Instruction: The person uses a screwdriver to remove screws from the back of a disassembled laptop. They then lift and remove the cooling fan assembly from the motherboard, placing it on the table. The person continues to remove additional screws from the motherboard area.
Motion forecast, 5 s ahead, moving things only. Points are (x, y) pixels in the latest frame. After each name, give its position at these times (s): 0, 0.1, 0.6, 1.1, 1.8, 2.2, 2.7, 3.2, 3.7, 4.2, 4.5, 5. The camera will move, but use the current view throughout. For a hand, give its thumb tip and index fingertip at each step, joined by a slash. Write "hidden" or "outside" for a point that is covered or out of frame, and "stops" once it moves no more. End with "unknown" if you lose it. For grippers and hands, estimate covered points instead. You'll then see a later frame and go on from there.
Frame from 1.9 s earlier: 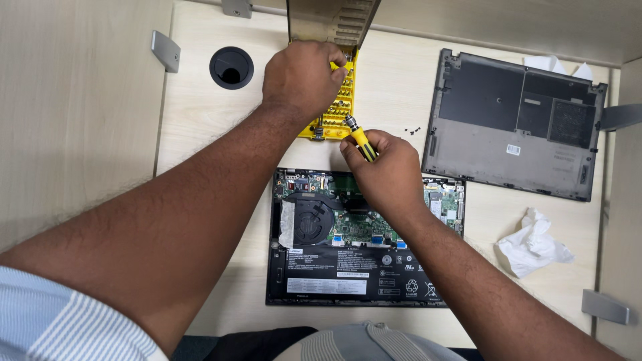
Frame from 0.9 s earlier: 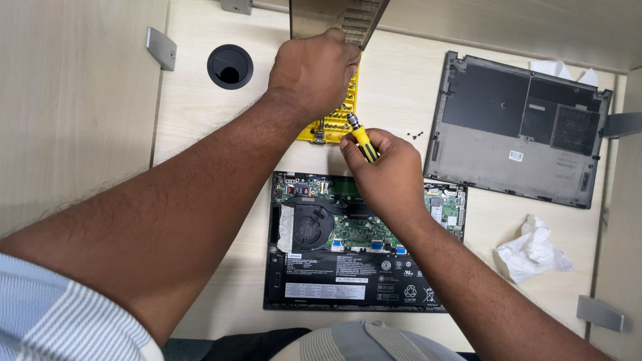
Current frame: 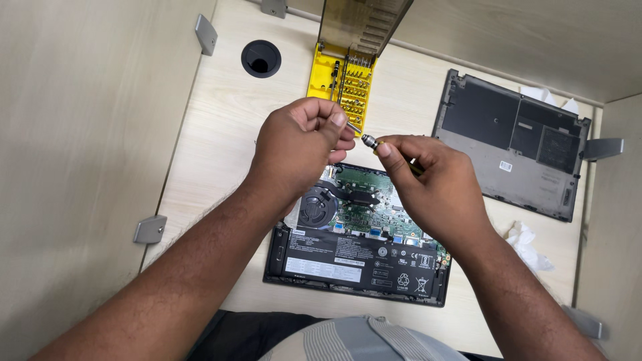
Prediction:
yellow and black screwdriver: (395, 157) (398, 164) (387, 191) (384, 197) (350, 216) (366, 159) (343, 134) (331, 131) (331, 131) (332, 132) (333, 131) (320, 134)
small metal screwdriver bit: (353, 127) (356, 136) (346, 170) (337, 177) (313, 197) hidden hidden hidden hidden hidden hidden hidden
left hand: (342, 113)/(350, 122) (343, 121)/(350, 130) (338, 160)/(344, 164) (321, 170)/(329, 172) (306, 195)/(311, 198) (297, 224)/(289, 181) (289, 229)/(287, 180) stops
right hand: (381, 148)/(379, 147) (381, 158)/(379, 156) (367, 189)/(368, 182) (365, 195)/(370, 192) (353, 221)/(348, 203) (367, 151)/(371, 137) (342, 133)/(357, 103) (330, 134)/(340, 104) (330, 131)/(340, 102) (332, 130)/(343, 100) (333, 130)/(344, 99) (313, 140)/(318, 108)

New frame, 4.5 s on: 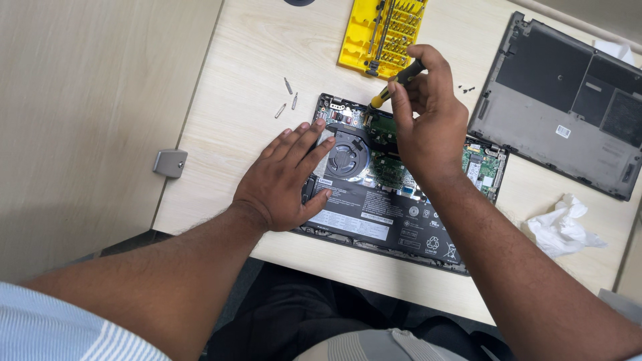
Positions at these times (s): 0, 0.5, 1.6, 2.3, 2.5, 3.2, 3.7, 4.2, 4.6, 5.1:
yellow and black screwdriver: (393, 86) (381, 88) (380, 89) (383, 91) (378, 89) (387, 93) (380, 101) (377, 104) (378, 98) (375, 95)
right hand: (393, 85)/(414, 48) (370, 94)/(385, 53) (379, 88)/(381, 55) (374, 91)/(384, 55) (381, 91)/(381, 50) (389, 88)/(395, 57) (370, 99)/(378, 92) (368, 90)/(411, 122) (374, 105)/(405, 95) (360, 113)/(387, 86)

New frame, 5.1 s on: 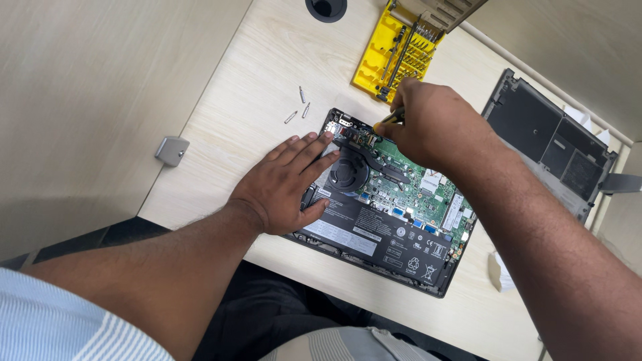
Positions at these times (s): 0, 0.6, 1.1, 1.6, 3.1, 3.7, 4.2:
right hand: (375, 132)/(403, 113) (387, 128)/(400, 116) (376, 108)/(397, 103) (392, 131)/(387, 100) (380, 110)/(395, 87) (385, 109)/(404, 81) (393, 124)/(387, 67)

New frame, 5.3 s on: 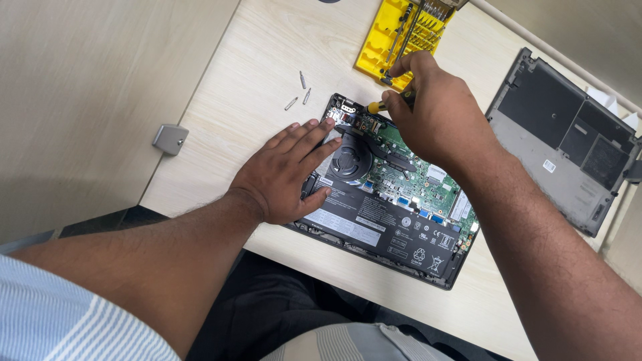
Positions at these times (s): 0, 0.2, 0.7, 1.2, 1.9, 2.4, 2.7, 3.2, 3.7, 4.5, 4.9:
yellow and black screwdriver: (389, 103) (380, 103) (376, 101) (371, 102) (373, 102) (375, 105) (373, 105) (369, 105) (367, 105) (364, 104) (375, 101)
right hand: (389, 98)/(402, 75) (384, 94)/(402, 73) (374, 105)/(373, 70) (367, 85)/(390, 61) (374, 99)/(368, 48) (382, 105)/(383, 55) (368, 107)/(365, 39) (375, 99)/(383, 49) (355, 90)/(397, 63) (376, 103)/(360, 46) (379, 96)/(387, 53)

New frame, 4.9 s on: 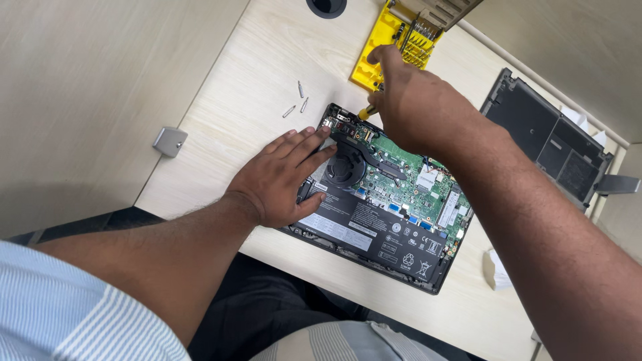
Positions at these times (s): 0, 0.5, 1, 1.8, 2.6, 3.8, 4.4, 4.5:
yellow and black screwdriver: (371, 110) (373, 112) (372, 112) (391, 110) (483, 159) (466, 164) (467, 165) (472, 160)
small metal screwdriver bit: hidden hidden hidden (363, 120) (454, 137) (454, 141) (454, 140) (462, 133)
right hand: (375, 106)/(383, 66) (393, 112)/(382, 54) (375, 113)/(374, 49) (395, 103)/(414, 57) (501, 158)/(496, 161) (462, 169)/(457, 186) (465, 166)/(461, 182) (470, 163)/(465, 177)

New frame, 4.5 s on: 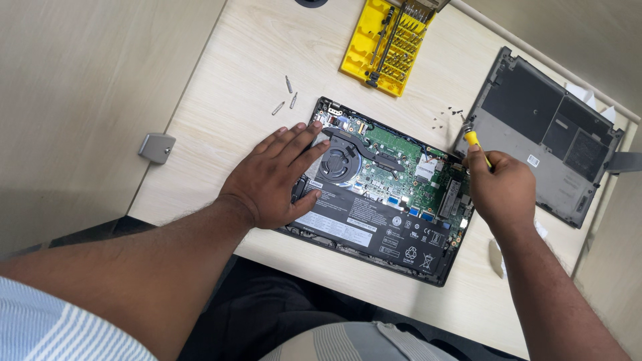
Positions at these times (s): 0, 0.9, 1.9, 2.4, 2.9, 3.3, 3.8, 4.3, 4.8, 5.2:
yellow and black screwdriver: (475, 146) (483, 149) (422, 128) (465, 152) (457, 158) (459, 157) (456, 158) (460, 150) (479, 137) (467, 150)
small metal screwdriver bit: (463, 118) (485, 116) (403, 104) (449, 121) (422, 144) (426, 145) (423, 147) (425, 145) (469, 107) (457, 122)
right hand: (473, 149)/(468, 164) (455, 154)/(456, 158) (417, 150)/(431, 154) (444, 154)/(459, 170) (441, 164)/(457, 156) (444, 165)/(459, 156) (441, 165)/(456, 158) (448, 163)/(458, 148) (477, 136)/(476, 137) (469, 160)/(470, 131)

